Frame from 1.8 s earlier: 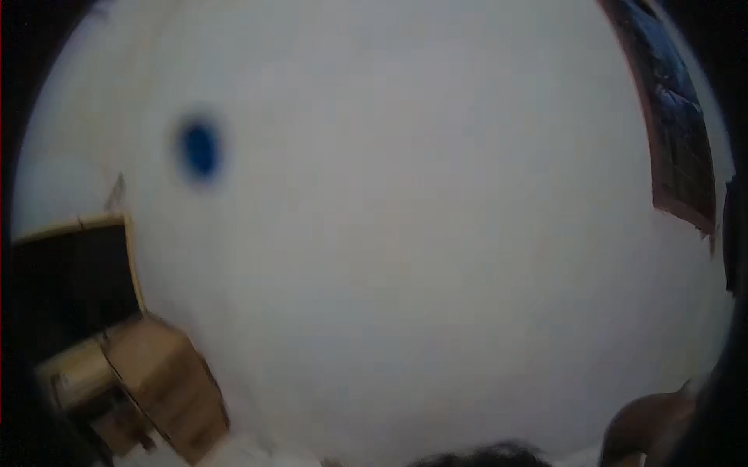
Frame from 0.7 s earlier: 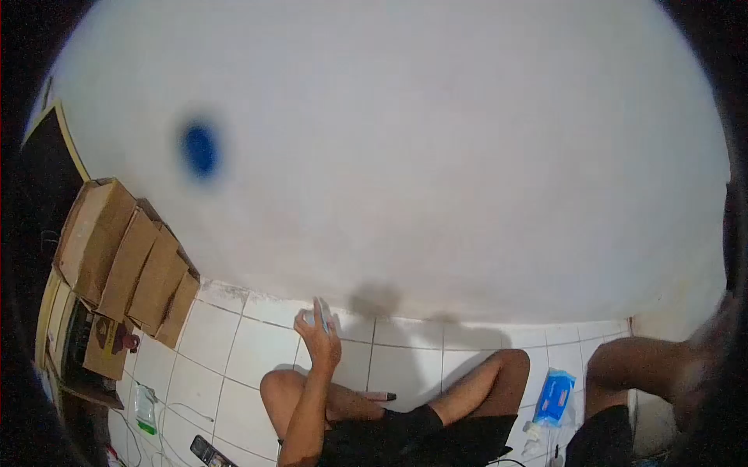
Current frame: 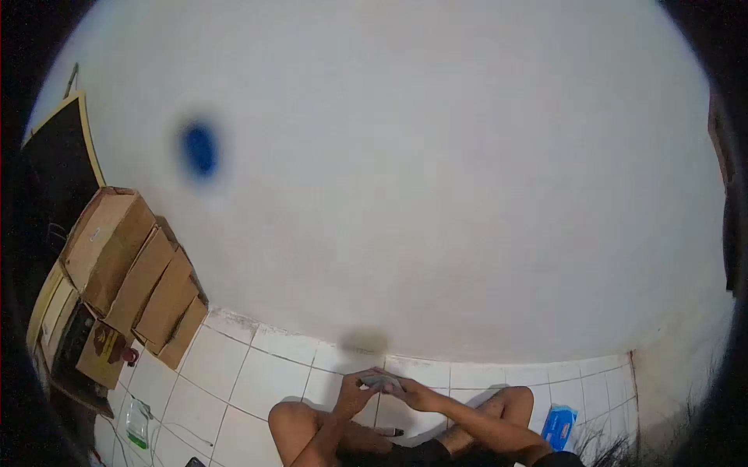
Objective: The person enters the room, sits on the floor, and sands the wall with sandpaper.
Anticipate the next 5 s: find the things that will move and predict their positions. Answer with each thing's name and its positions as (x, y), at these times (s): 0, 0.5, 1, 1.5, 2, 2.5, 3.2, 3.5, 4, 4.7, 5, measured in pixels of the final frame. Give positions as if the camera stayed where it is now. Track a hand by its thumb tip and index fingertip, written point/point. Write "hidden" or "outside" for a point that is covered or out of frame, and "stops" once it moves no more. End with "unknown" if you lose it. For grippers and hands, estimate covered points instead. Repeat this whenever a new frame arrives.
folded blue-grey sandpaper: (381, 382) (410, 277) (470, 185) (407, 267) (392, 301) (400, 274) (401, 346) (394, 388) (344, 354) (355, 272) (287, 242)
left hand: (383, 384)/(381, 376) (343, 356)/(349, 360) (353, 360)/(359, 365) (351, 366)/(354, 373) (354, 365)/(354, 369) (359, 367)/(355, 371) (367, 373)/(361, 375) (390, 385)/(391, 377) (350, 350)/(349, 349) (372, 270)/(333, 261) (301, 237)/(264, 231)
right hand: (388, 389)/(377, 380) (421, 299)/(403, 270) (464, 220)/(460, 181) (426, 273)/(401, 251) (415, 303)/(383, 293) (425, 287)/(396, 266) (416, 359)/(397, 342) (398, 391)/(392, 385) (410, 374)/(412, 373) (404, 387)/(404, 385) (403, 393)/(399, 391)

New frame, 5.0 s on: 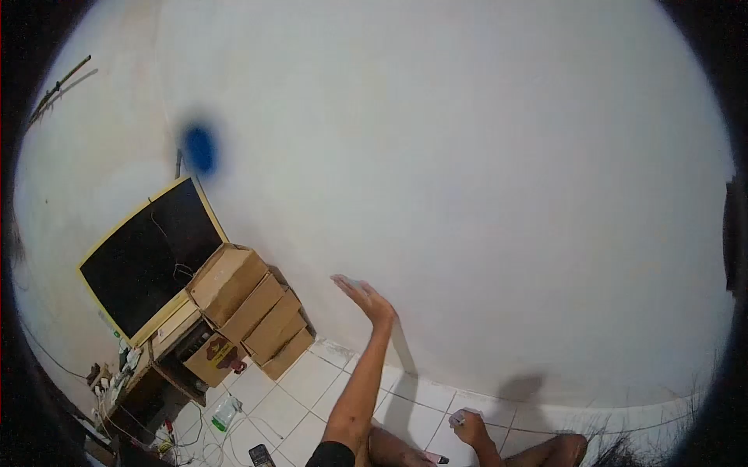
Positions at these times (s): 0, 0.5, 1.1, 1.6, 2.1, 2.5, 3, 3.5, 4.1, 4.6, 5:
folded blue-grey sandpaper: (353, 285) (322, 279) (346, 285) (356, 293) (323, 271) (378, 297) (434, 397) (446, 410) (458, 419) (454, 388) (403, 288)
left hand: (362, 281)/(338, 277) (330, 274)/(313, 274) (358, 284)/(332, 278) (369, 290)/(344, 286) (325, 264)/(310, 269) (392, 300)/(363, 290) (427, 387)/(432, 381) (430, 398)/(437, 398) (440, 414)/(443, 409) (412, 388)/(412, 385) (393, 376)/(398, 381)
right hand: (456, 424)/(454, 422) (450, 428)/(449, 427) (443, 432)/(446, 431) (443, 434)/(445, 431) (442, 435)/(447, 433) (443, 433)/(447, 432) (444, 420)/(449, 417) (453, 405)/(443, 410) (456, 411)/(456, 404) (429, 388)/(428, 380) (380, 315)/(357, 297)

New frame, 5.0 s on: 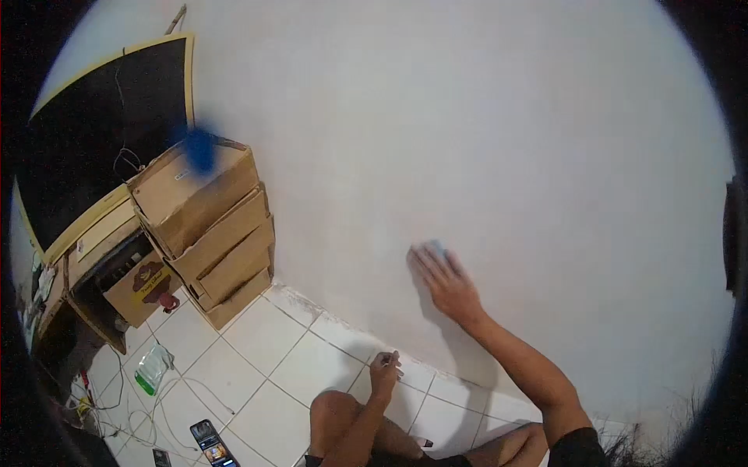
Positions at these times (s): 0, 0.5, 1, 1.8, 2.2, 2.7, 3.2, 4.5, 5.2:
folded blue-grey sandpaper: (432, 256) (443, 161) (423, 214) (444, 299) (422, 376) (426, 373) (446, 373) (434, 387) (516, 325)
left hand: (395, 353)/(396, 359) (395, 351)/(399, 358) (393, 350)/(399, 357) (392, 354)/(399, 361) (396, 355)/(405, 360) (401, 355)/(404, 360) (432, 373)/(431, 369) (427, 379)/(422, 374) (411, 353)/(414, 357)
right hand: (432, 286)/(414, 258) (430, 202)/(418, 168) (423, 249)/(404, 217) (475, 325)/(465, 302) (452, 334)/(443, 310) (423, 381)/(427, 364) (447, 376)/(445, 366) (449, 379)/(427, 376) (514, 331)/(505, 315)

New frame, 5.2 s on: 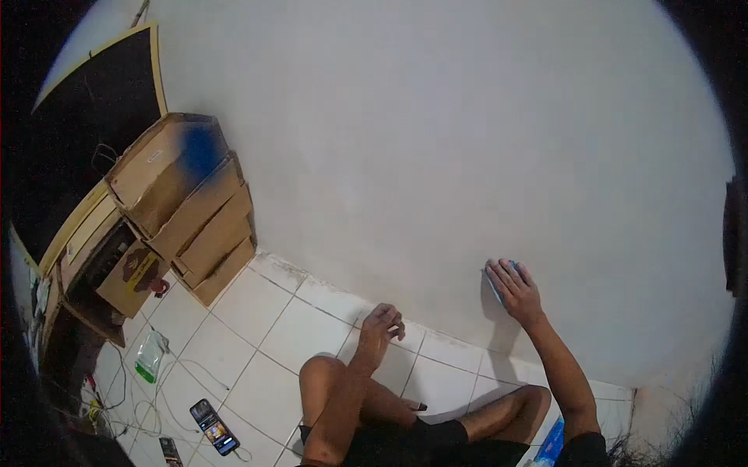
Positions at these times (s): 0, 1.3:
left hand: (392, 311)/(395, 315) (447, 365)/(568, 335)

